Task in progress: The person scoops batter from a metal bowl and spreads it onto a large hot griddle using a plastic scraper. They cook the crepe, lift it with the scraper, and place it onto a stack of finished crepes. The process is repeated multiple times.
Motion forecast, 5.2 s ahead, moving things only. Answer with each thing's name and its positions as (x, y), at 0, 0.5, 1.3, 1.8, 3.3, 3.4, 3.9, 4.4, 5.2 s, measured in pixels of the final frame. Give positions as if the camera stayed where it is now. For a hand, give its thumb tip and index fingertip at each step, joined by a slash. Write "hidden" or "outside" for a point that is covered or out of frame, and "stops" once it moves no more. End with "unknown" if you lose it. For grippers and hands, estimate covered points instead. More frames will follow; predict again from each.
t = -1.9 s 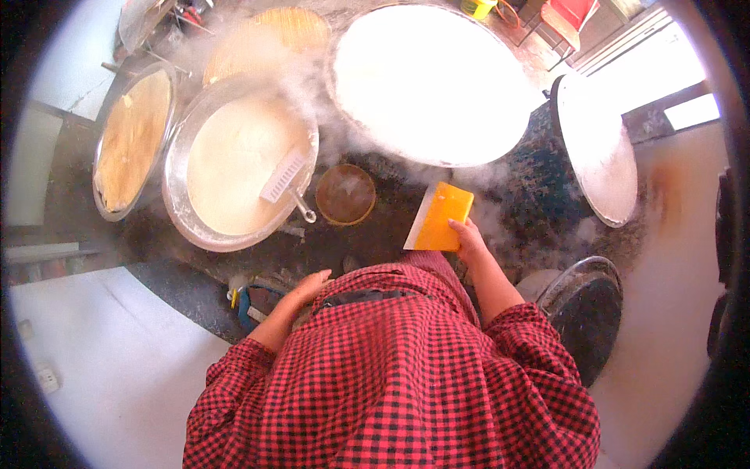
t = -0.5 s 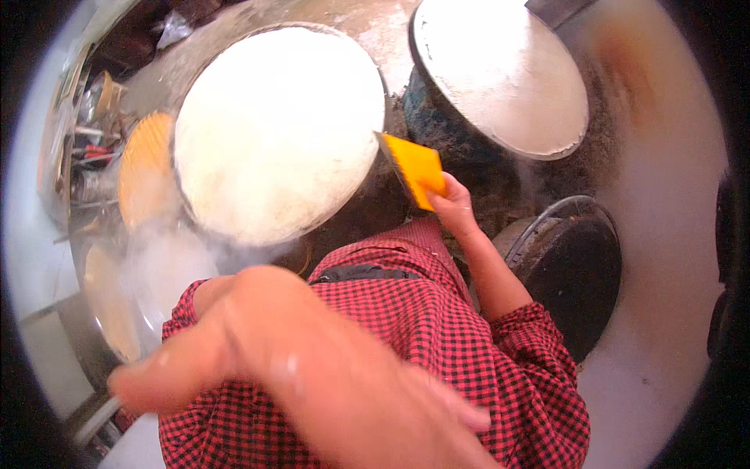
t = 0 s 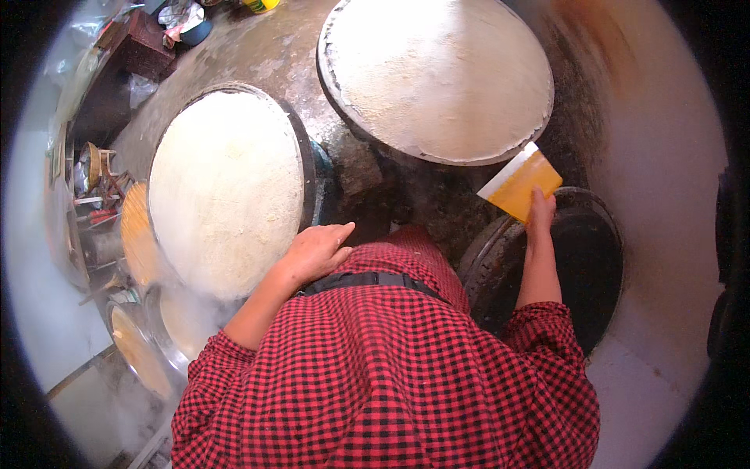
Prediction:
yellow plastic scraper: (520, 184) (413, 201) (561, 106) outside (439, 213) (449, 213) (461, 178) (421, 172) (552, 165)
left hand: (347, 249)/(350, 226) (362, 251)/(367, 229) (378, 180)/(377, 168) (373, 177)/(366, 171) (353, 250)/(358, 232) (352, 249)/(357, 231) (352, 217)/(356, 200) (414, 141)/(425, 117) (392, 159)/(392, 156)
right hand: (534, 187)/(536, 185) (424, 201)/(432, 192) (562, 102)/(560, 103) outside (445, 206)/(445, 194) (458, 206)/(458, 196) (479, 164)/(484, 166) (427, 162)/(435, 160) (566, 166)/(565, 164)

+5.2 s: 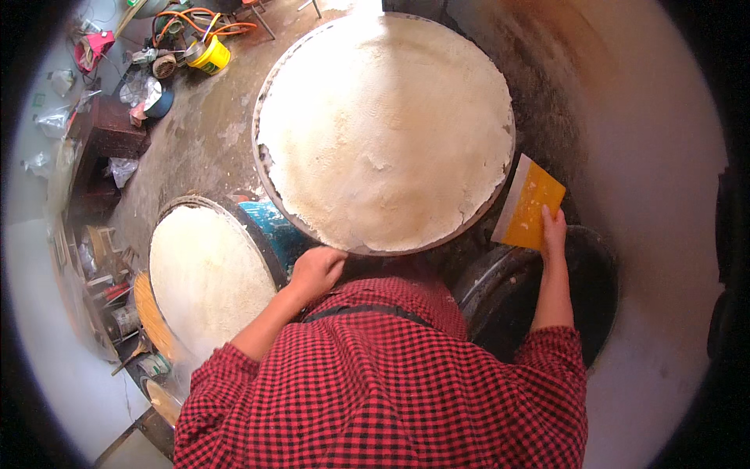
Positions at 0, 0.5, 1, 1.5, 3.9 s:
yellow plastic scraper: (529, 205) (510, 97) (479, 78) (471, 70) hidden
large thin crepe: (384, 135) (385, 127) (372, 135) (347, 154) (179, 338)
left hand: (342, 263)/(343, 258) (331, 272)/(333, 265) (325, 283)/(326, 276) (318, 289)/(319, 281) (127, 456)/(123, 448)
right hand: (544, 205)/(544, 200) (502, 89)/(506, 88) (482, 73)/(483, 64) (475, 57)/(479, 50) unknown

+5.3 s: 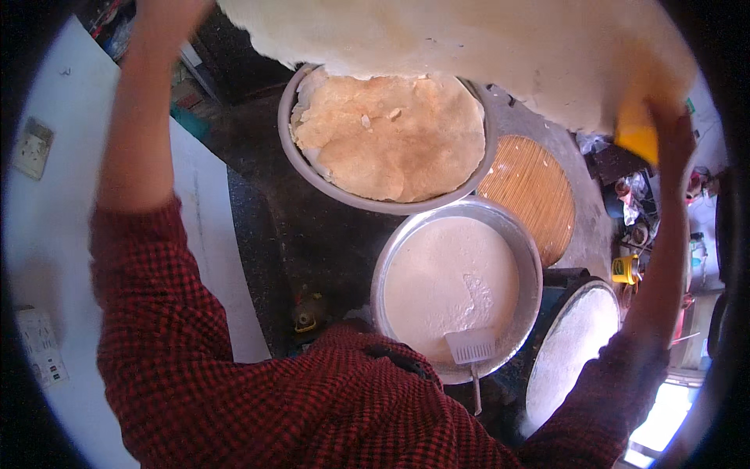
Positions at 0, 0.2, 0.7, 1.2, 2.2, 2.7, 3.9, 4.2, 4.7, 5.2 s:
yellow plastic scraper: (640, 123) (480, 121) (303, 80) (318, 78) (412, 165) (429, 334) hidden hidden (375, 306) (375, 306)
white slotted plastic scraper: (471, 346) (471, 346) (471, 346) (471, 346) (471, 346) (471, 346) (406, 259) (403, 255) (401, 261) (394, 253)
metal ladle: (476, 387) (476, 387) (476, 387) (476, 387) (476, 387) (476, 387) (358, 280) (365, 277) (363, 274) (369, 297)
large thin crepe: (457, 47) (312, 73) (332, 50) (343, 5) (339, 74) (348, 83) stops
left hand: outside (250, 103)/(258, 95) (314, 84)/(315, 86) outside (287, 108)/(294, 104) (347, 267)/(352, 274) (361, 273)/(359, 287) (358, 264)/(355, 278) (364, 272)/(362, 282) (367, 283)/(363, 292)
right hand: (642, 94)/(651, 92) (520, 156)/(531, 139) (416, 250)/(432, 250) (423, 243)/(433, 238) (494, 351)/(497, 354) (418, 379)/(423, 379) (372, 348)/(375, 351) (394, 402)/(397, 404) (392, 390)/(397, 390) (407, 274)/(407, 262)

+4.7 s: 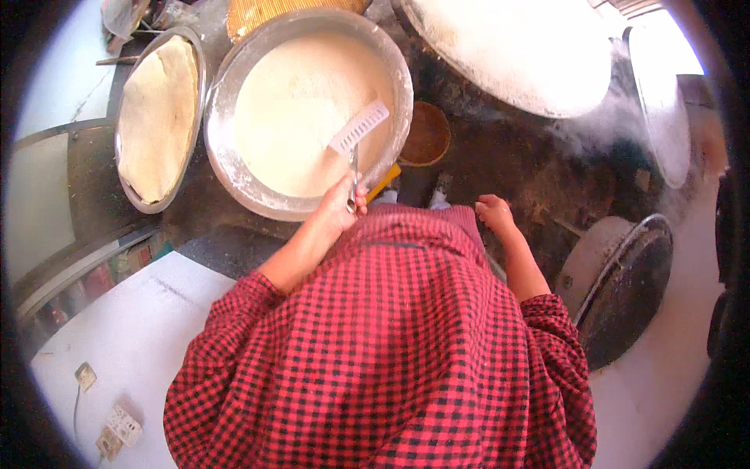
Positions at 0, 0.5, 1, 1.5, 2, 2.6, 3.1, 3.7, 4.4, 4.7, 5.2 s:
white slotted plastic scraper: (359, 129) (355, 134) (421, 126) (481, 134) (519, 120) (534, 114) (535, 116) (524, 106) (525, 131) (537, 134) (532, 140)
metal ladle: (354, 170) (357, 166) (334, 170) (343, 138) (314, 129) (324, 129) (368, 120) (355, 114) (520, 32) (508, 0) (528, 24)
left hand: (351, 171)/(360, 177) (364, 173)/(371, 181) (339, 202)/(339, 189) (335, 164)/(332, 162) (325, 153)/(316, 139) (337, 145)/(328, 141) (370, 127)/(376, 127) (352, 142)/(358, 147) (465, 46)/(484, 52) (476, 22)/(481, 30) (486, 53)/(497, 34)
right hand: (478, 203)/(481, 198) (374, 130)/(363, 124) (416, 108)/(423, 109) (502, 129)/(496, 133) (542, 130)/(540, 124) (558, 106)/(553, 106) (556, 111)/(551, 112) (555, 102)/(548, 103) (559, 131)/(555, 126) (553, 141)/(560, 134) (547, 148)/(547, 146)

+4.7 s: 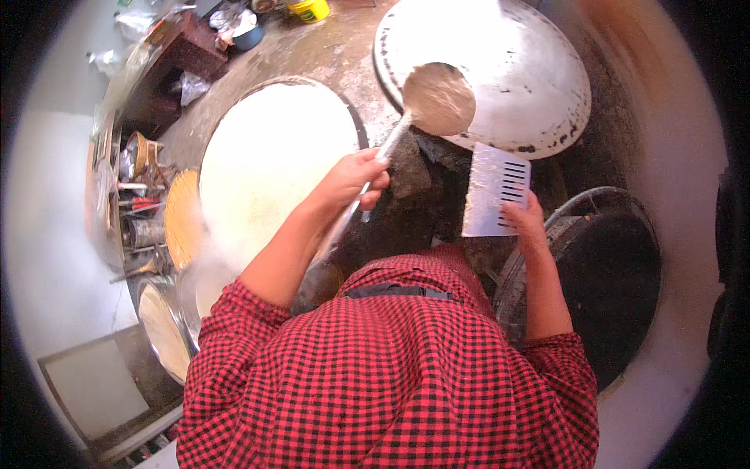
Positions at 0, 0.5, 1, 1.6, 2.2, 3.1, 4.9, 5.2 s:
white slotted plastic scraper: (497, 191) (503, 186) (478, 134) (514, 127) (525, 127) (509, 153) (547, 88) (556, 107)
metal ladle: (401, 129) (431, 113) (352, 121) (245, 327) (248, 317) hidden hidden hidden
left hand: (388, 161)/(397, 161) (416, 161)/(417, 135) (338, 154)/(352, 144) (255, 334)/(254, 331) (256, 322)/(248, 318) (388, 202)/(388, 199) unknown
right hand: (507, 202)/(512, 188) (511, 195)/(511, 192) (484, 140)/(485, 136) (517, 128)/(521, 126) (531, 130)/(533, 127) (523, 152)/(523, 151) (562, 88)/(565, 87) (568, 104)/(570, 102)

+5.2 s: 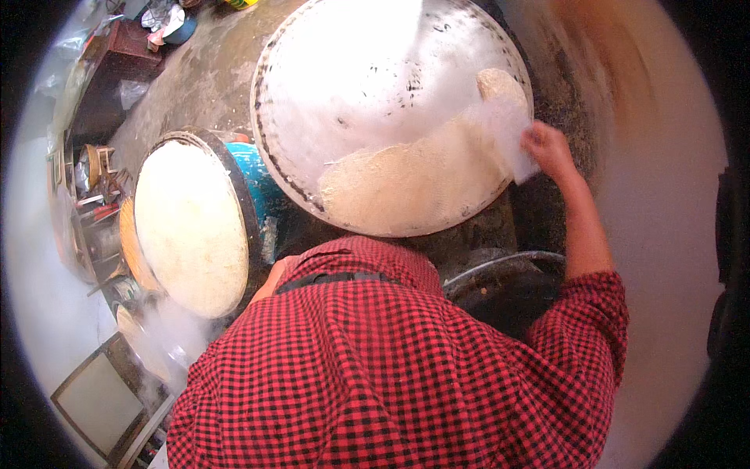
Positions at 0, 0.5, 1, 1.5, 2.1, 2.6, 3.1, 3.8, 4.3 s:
white slotted plastic scraper: (506, 138) (492, 58) (553, 95) (528, 51) (500, 30) (426, 8) (383, 13) (379, 25) (346, 30)
right hand: (524, 137)/(528, 133) (517, 59)/(522, 55) (557, 83)/(560, 85) (532, 45)/(536, 50) (502, 23)/(509, 28) (441, 3)/(446, 5) (397, 2)/(399, 3) (382, 3)/(384, 5) (350, 17)/(353, 18)

